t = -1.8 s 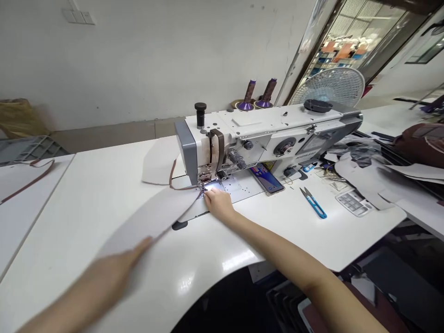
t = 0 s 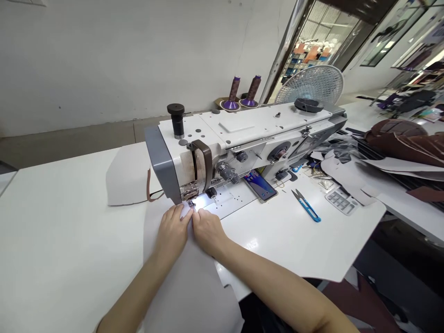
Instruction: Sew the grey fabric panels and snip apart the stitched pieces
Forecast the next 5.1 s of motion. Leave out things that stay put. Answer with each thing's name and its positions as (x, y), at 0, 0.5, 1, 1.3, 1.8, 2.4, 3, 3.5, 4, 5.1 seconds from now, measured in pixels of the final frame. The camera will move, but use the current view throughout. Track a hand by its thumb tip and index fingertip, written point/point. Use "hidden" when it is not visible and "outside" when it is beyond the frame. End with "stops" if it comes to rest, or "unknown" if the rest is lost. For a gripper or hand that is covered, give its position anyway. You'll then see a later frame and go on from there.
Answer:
grey fabric panel with brown edge: (189, 277) (189, 273) (189, 266) (187, 258) (188, 246) (188, 240) (162, 212) (161, 210) (160, 210) (155, 205)

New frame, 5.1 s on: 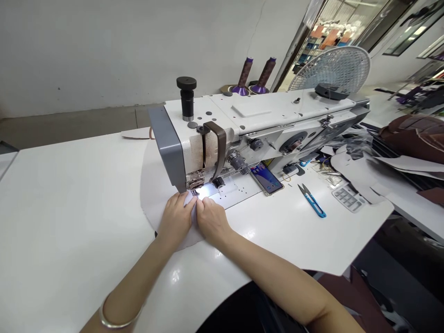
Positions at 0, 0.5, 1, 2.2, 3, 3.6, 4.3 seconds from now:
grey fabric panel with brown edge: (158, 192) (156, 185) (157, 180) (155, 169) (150, 167) (150, 179) (150, 178)
blue thread snips: (313, 201) (313, 201) (313, 201) (313, 201) (313, 201) (322, 212) (203, 203)
left hand: (189, 206)/(197, 198) (190, 206)/(196, 199) (192, 207)/(195, 205) (179, 204)/(191, 194) (181, 202)/(183, 196) (176, 215)/(185, 206) (180, 212)/(186, 205)
right hand: (203, 209)/(199, 209) (201, 210)/(198, 208) (199, 207)/(197, 209) (200, 207)/(198, 208) (199, 204)/(199, 207) (310, 197)/(304, 192) (215, 212)/(207, 198)

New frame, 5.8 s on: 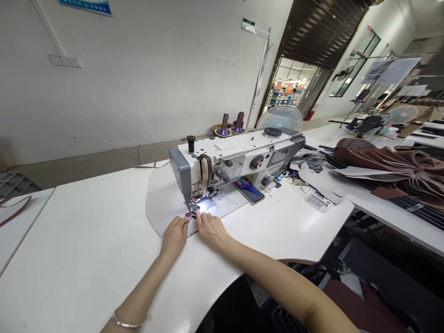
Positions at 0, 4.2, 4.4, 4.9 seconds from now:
grey fabric panel with brown edge: (165, 198) (144, 242) (139, 239) (138, 246)
blue thread snips: (197, 216) (242, 214) (210, 253) (171, 290)
left hand: (186, 223)/(190, 222) (139, 307)/(128, 284) (142, 288)/(128, 267) (148, 300)/(136, 273)
right hand: (204, 221)/(197, 212) (237, 213)/(236, 208) (207, 260)/(202, 249) (172, 302)/(168, 277)

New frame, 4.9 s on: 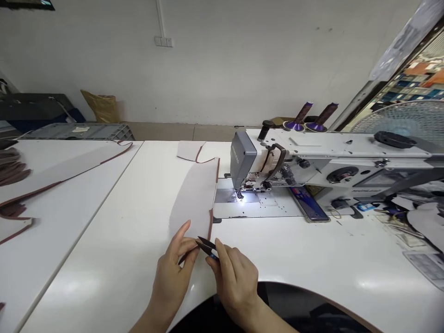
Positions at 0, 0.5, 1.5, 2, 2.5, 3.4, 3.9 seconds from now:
grey fabric panel with brown edge: (194, 203) (194, 204) (195, 207) (172, 216) (96, 262) (48, 314) (35, 319)
blue thread snips: (211, 250) (220, 258) (216, 260) (262, 218) (282, 222) stops
left hand: (195, 246)/(189, 222) (195, 249)/(193, 226) (198, 253)/(194, 229) (153, 273)/(155, 269) outside outside outside
right hand: (212, 259)/(215, 239) (223, 266)/(223, 247) (218, 268)/(223, 250) (261, 221)/(263, 215) outside outside outside

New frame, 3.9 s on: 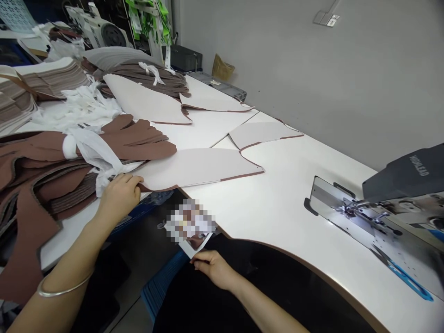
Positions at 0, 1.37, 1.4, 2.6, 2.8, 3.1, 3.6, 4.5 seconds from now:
grey fabric panel with brown edge: (194, 167) (179, 174) (179, 174) (198, 183) (201, 183) (202, 184) (206, 182) (202, 184)
small white drawer: (191, 233) (189, 243) stops
brown fabric scrap with white labels: hidden (190, 225) (190, 225) (212, 222) (218, 213) (221, 217) (237, 211) (237, 211)
left hand: (134, 185)/(142, 182) (134, 218)/(141, 203) (137, 217)/(142, 201) (185, 227)/(189, 228) (188, 222)/(190, 225) (188, 221)/(190, 223) (196, 216)/(194, 216) (196, 215)/(193, 217)
right hand: (192, 262)/(185, 262) (194, 226)/(192, 228) (195, 226)/(193, 229) (217, 220)/(210, 213) (225, 212)/(220, 206) (231, 209)/(229, 199) (235, 235)/(229, 225) (193, 243)/(191, 238)

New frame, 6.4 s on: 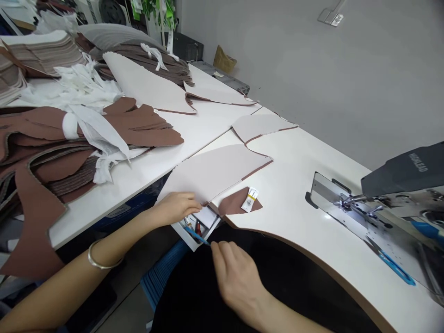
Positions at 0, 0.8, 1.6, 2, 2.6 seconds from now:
grey fabric panel with brown edge: (210, 171) (235, 166) stops
blue thread snips: (196, 235) (216, 209) (229, 215) (229, 217) (265, 206)
left hand: (198, 209)/(201, 210) (202, 202)/(200, 205) (218, 222)/(212, 228) (215, 220)/(210, 226) (204, 213)/(197, 221)
right hand: (220, 258)/(210, 243) (242, 223)/(234, 222) (249, 211)/(243, 210) (246, 216)/(236, 211) (288, 203)/(281, 207)

